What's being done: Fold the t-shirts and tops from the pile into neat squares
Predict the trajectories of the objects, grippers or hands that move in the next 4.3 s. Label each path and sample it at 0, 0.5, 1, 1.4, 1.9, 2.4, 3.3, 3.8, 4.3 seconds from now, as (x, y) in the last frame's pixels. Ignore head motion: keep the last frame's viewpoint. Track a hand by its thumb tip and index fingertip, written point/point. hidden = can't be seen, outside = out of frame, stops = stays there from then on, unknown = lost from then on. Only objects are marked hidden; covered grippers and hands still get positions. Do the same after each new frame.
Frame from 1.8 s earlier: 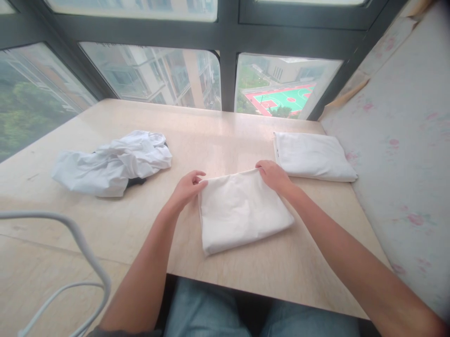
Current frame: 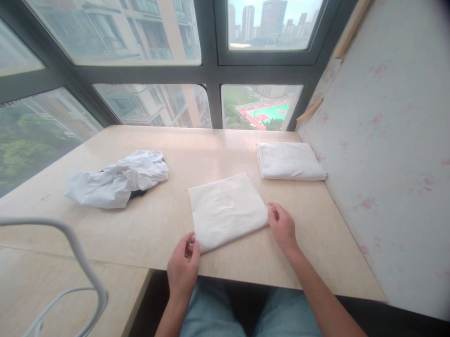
cream folded top: (227, 211) (227, 211) (227, 216) (228, 223) (234, 237) (236, 244) (235, 240) (285, 180) (285, 156)
left hand: (197, 241)/(193, 233) (202, 244)/(191, 234) (209, 250)/(204, 258) (215, 257)/(210, 252) (200, 265)/(195, 278) (203, 241)/(194, 237) (207, 227)/(200, 223) (254, 168)/(247, 164) (271, 152)/(267, 151)
right hand: (272, 211)/(268, 205) (267, 213)/(266, 206) (266, 215)/(265, 207) (267, 214)/(266, 207) (277, 244)/(277, 233) (270, 232)/(275, 228) (268, 218)/(265, 217) (318, 163)/(321, 163) (309, 162)/(309, 153)

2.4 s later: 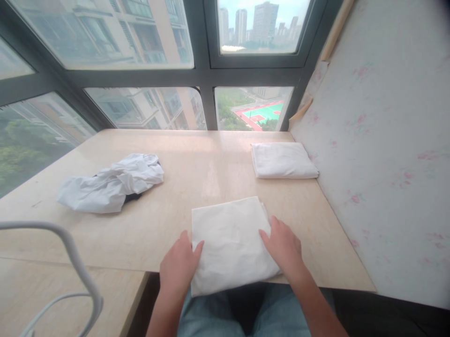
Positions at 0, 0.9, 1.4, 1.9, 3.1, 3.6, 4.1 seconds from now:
cream folded top: (232, 244) (231, 241) (277, 180) (278, 156) (284, 158) stops
left hand: (199, 242)/(190, 239) (202, 229)/(196, 225) (247, 169)/(241, 165) (264, 153)/(261, 152) unknown
right hand: (265, 231)/(270, 226) (263, 217)/(260, 216) (308, 162)/(311, 162) (301, 161)/(301, 153) unknown

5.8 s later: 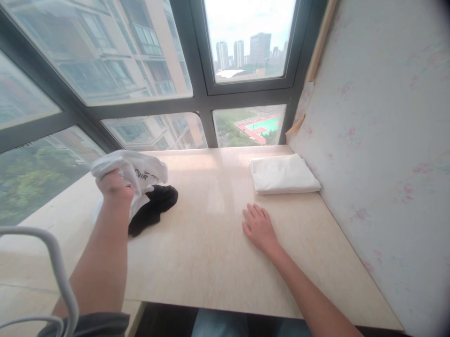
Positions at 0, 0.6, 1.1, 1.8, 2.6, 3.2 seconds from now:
white sleeveless shirt with lettering: (135, 175) (181, 196) (195, 209) (195, 212) (194, 211) (192, 218)
left hand: (123, 157)/(120, 155) (198, 187)/(199, 183) (203, 227)/(207, 229) (210, 241)/(209, 239) (215, 252)/(212, 249) (186, 269)/(179, 267)
right hand: (246, 222)/(244, 212) (246, 221)/(245, 211) (250, 220)/(249, 205) (255, 220)/(251, 204) (250, 225)/(243, 212) (251, 223)/(249, 221)

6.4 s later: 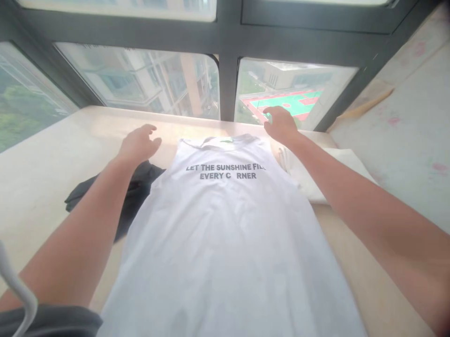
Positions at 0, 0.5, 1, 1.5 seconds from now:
black garment: (123, 195) (100, 192) (90, 194) (90, 194)
right hand: (268, 124)/(263, 113) (223, 213)/(225, 192) (218, 189)/(220, 173) (253, 260)/(246, 232)

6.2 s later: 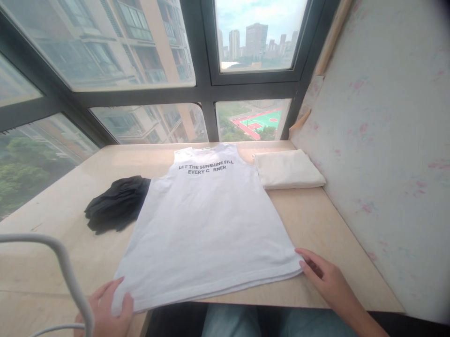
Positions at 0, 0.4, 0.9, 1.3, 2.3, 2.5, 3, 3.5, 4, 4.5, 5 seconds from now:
white sleeveless shirt with lettering: (207, 223) (208, 224) (207, 225) (206, 224) (200, 223) (199, 224) (195, 226) (194, 227) (204, 227) (213, 231) (214, 232)
right hand: (302, 264)/(296, 259) (300, 261)/(295, 253) (300, 261)/(296, 255) (298, 260)/(293, 251) (244, 183)/(247, 176) (244, 177)/(245, 172) (237, 163)/(235, 159) (223, 178)/(220, 173) (230, 184)/(228, 177) (231, 176)/(232, 175) (235, 169)/(235, 165)

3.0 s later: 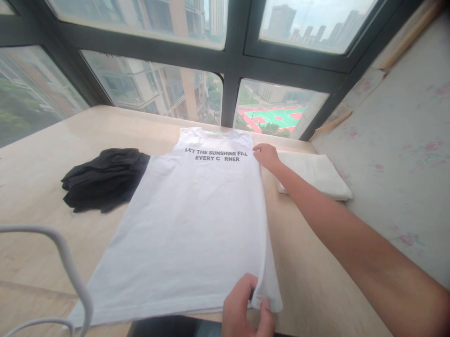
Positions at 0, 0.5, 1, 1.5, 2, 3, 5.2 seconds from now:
white sleeveless shirt with lettering: (200, 223) (197, 222) (208, 224) (218, 229) (215, 228) (214, 220) (233, 233)
left hand: (263, 298)/(260, 308) (220, 291)/(220, 295) (241, 287)/(242, 264) (262, 302)/(270, 305) (258, 281)/(260, 264) (261, 269)/(257, 246) unknown
right hand: (255, 156)/(252, 151) (235, 170)/(231, 163) (242, 178)/(240, 170) (244, 169)/(244, 167) (250, 162)/(248, 157) (241, 141)/(245, 138) (201, 161)/(200, 157)

